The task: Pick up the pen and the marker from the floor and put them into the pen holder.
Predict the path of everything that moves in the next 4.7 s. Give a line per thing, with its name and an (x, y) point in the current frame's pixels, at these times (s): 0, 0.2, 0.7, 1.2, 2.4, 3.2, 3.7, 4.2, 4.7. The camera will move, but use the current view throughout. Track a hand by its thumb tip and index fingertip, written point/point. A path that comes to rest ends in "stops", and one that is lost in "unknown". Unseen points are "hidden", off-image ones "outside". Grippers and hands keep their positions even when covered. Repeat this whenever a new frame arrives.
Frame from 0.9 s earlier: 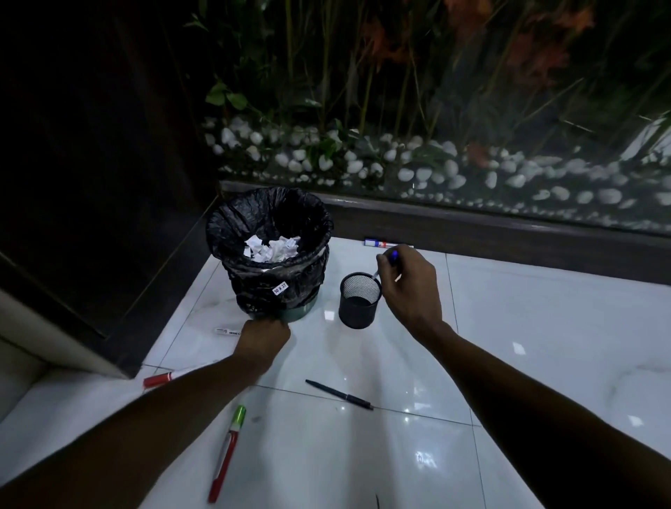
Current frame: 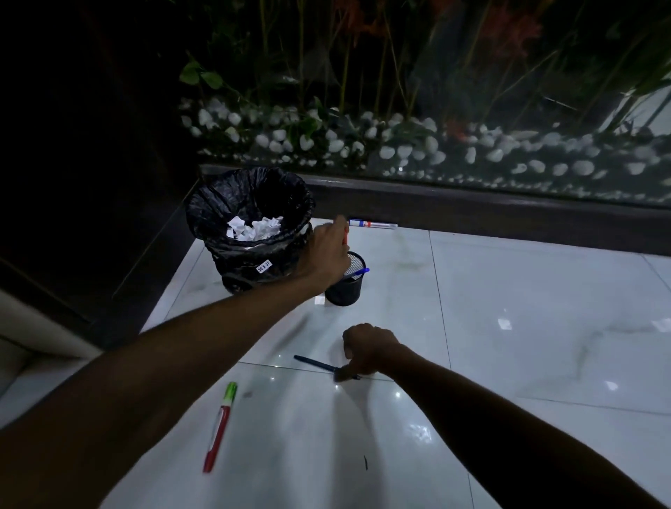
clear pen with orange-red cap: (345, 239) (353, 276) stops
black pen: (325, 366) (324, 361) (337, 257) hidden hidden hidden hidden hidden hidden
red marker with green cap: (220, 427) (220, 427) (220, 427) (214, 436) hidden (332, 276) stops
white marker with red cap: (169, 356) (169, 356) (169, 356) (169, 356) hidden (204, 340) (225, 348) (296, 313) (350, 233)
left hand: (341, 249)/(343, 236) (336, 265)/(336, 244) (261, 333)/(262, 323) (234, 408)/(235, 400) (333, 274)/(336, 258) (207, 338)/(200, 328) (217, 357)/(222, 343) (289, 318)/(285, 315) (366, 221)/(358, 222)
right hand: (335, 378)/(352, 352) (336, 370)/(345, 351) (346, 251)/(351, 254) (362, 262)/(365, 249) (372, 281)/(379, 274) (275, 328)/(271, 328) (273, 299)/(255, 290) (287, 206)/(271, 201) (400, 242)/(398, 241)

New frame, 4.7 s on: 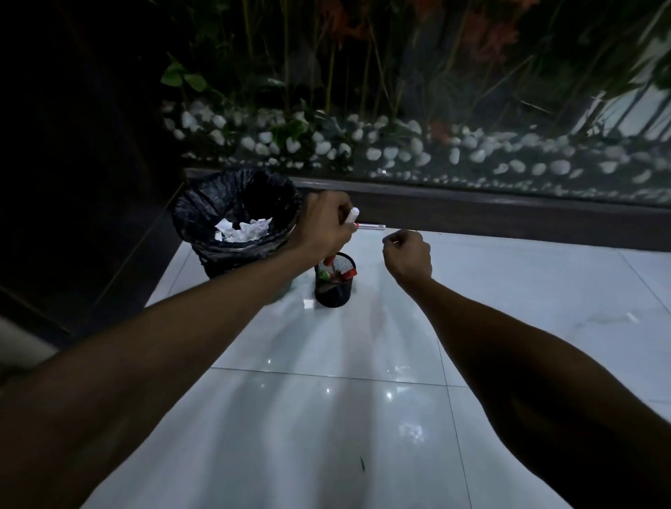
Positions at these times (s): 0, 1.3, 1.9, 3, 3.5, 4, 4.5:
white marker with red cap: (342, 233) (325, 260) stops
white marker with blue cap: (366, 227) (359, 233) (349, 239) hidden hidden hidden hidden
black mesh pen holder: (334, 281) (334, 281) (334, 281) (351, 254) hidden hidden hidden
left hand: (356, 221)/(349, 222) (330, 229)/(340, 222) (337, 238)/(327, 236) (297, 292)/(309, 284) unknown
right hand: (390, 242)/(388, 241) (357, 237)/(362, 234) (349, 242)/(349, 231) (325, 283)/(361, 250) unknown

